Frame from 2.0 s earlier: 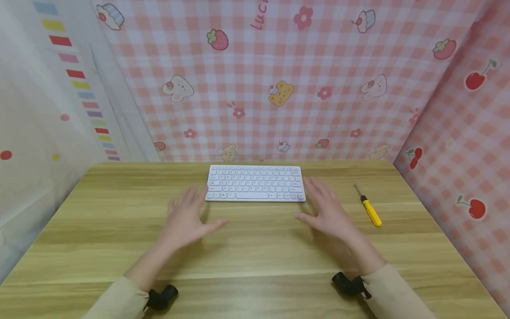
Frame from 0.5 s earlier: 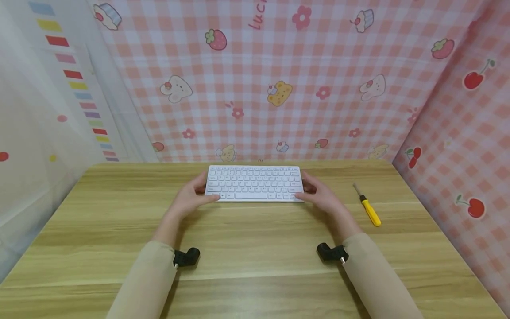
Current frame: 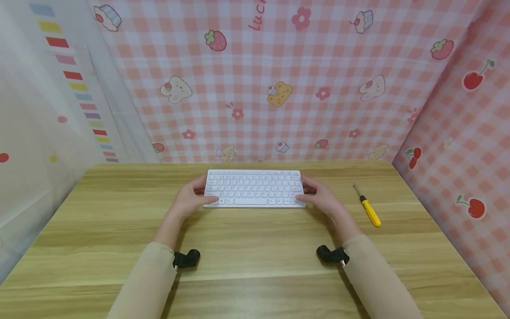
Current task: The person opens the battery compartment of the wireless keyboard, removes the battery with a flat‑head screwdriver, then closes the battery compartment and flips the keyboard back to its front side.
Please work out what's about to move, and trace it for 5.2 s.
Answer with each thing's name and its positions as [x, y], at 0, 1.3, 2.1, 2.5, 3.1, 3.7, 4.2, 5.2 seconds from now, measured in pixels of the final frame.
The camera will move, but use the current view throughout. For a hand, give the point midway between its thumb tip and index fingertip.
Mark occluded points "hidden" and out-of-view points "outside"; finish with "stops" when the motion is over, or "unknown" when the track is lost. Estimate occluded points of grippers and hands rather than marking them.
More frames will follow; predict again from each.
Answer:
white wireless keyboard: [254, 189] [257, 215] [258, 226] stops
left hand: [215, 185] [208, 214] [209, 224] [209, 224] [212, 218] [246, 206] [288, 218] [310, 224]
right hand: [295, 184] [305, 205] [307, 214] [306, 215] [306, 215] [307, 216] [307, 216] [328, 201]

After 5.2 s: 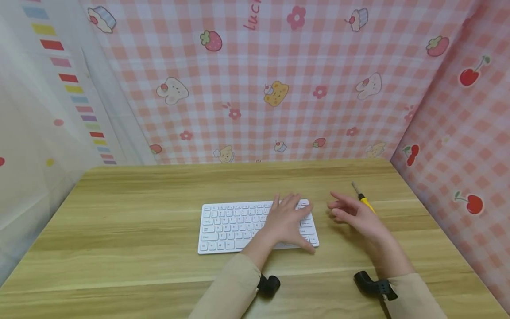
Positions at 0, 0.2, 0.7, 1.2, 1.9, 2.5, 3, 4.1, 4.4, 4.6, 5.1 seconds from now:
white wireless keyboard: [257, 227] [257, 227] [259, 221] [277, 210] [285, 197] [293, 189] [298, 187] [291, 202] [281, 208] [275, 212] [261, 219]
small white battery cover: hidden hidden hidden hidden hidden hidden hidden hidden [318, 191] [312, 192] [297, 195]
left hand: [310, 223] [310, 225] [313, 215] [323, 192] [311, 165] [295, 153] [288, 156] [249, 187] [237, 196] [229, 199] [214, 210]
right hand: [327, 200] [329, 199] [335, 190] [325, 190] [308, 199] [302, 204] [307, 202] [327, 198] [322, 200] [318, 201] [307, 203]

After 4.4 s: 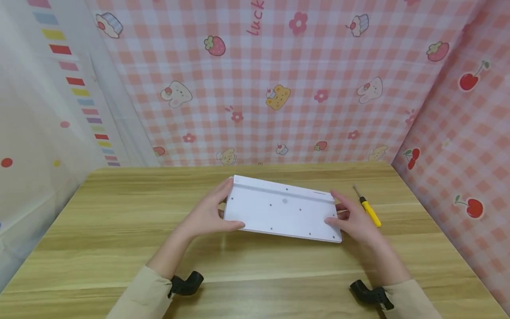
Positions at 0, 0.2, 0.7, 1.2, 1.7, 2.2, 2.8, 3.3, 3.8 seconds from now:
white wireless keyboard: [283, 210] [276, 214] [263, 221] [254, 229] stops
small white battery cover: [320, 193] [313, 194] [298, 197] [289, 205] [288, 206] stops
left hand: [239, 198] [231, 201] [216, 212] [208, 223] [208, 223] [208, 225] [208, 226] [220, 208] [240, 203]
right hand: [323, 202] [320, 203] [308, 205] [299, 211] [296, 212] [296, 213] [297, 214] [294, 207] [287, 206]

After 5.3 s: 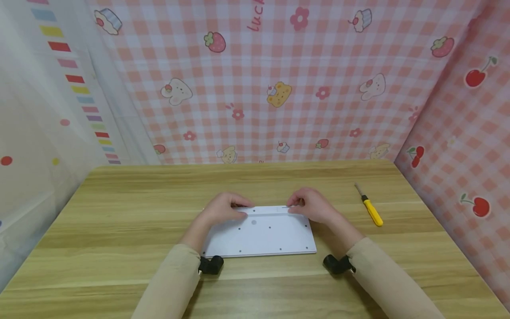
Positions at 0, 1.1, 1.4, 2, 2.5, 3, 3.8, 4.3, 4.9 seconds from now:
small white battery cover: [284, 208] [314, 192] [317, 194] [319, 194] stops
right hand: [286, 206] [313, 188] [316, 190] [318, 190] [326, 186] [353, 188] [359, 203] [366, 206] [368, 200]

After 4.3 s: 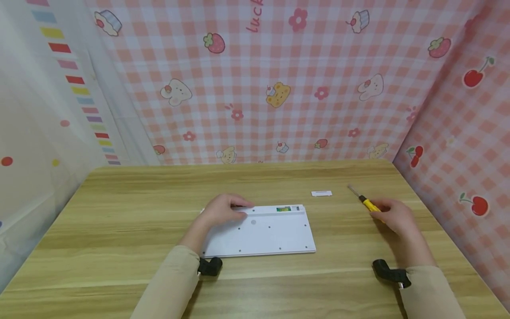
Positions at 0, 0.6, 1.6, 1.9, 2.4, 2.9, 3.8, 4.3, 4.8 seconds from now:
yellow-handled screwdriver: [368, 204] [371, 198] [327, 196] [324, 196] [316, 191] [305, 190] [316, 191] stops
right hand: [365, 206] [367, 200] [328, 191] [324, 187] [316, 181] [302, 182] [316, 184] [318, 184] [321, 184]

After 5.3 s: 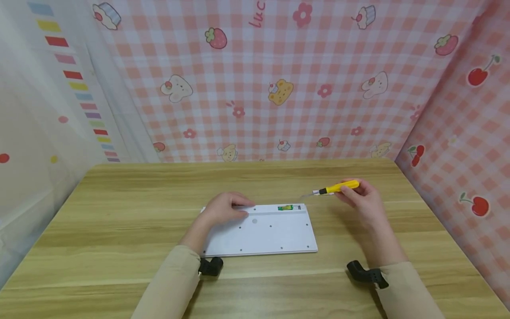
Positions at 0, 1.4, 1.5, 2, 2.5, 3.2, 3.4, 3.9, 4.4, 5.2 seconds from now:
yellow-handled screwdriver: [334, 189] [377, 191] [377, 192] [372, 197] [369, 202] stops
right hand: [337, 183] [378, 189] [375, 190] [366, 194] [360, 200] [361, 197] [356, 189] [307, 197] [285, 203] [284, 204]

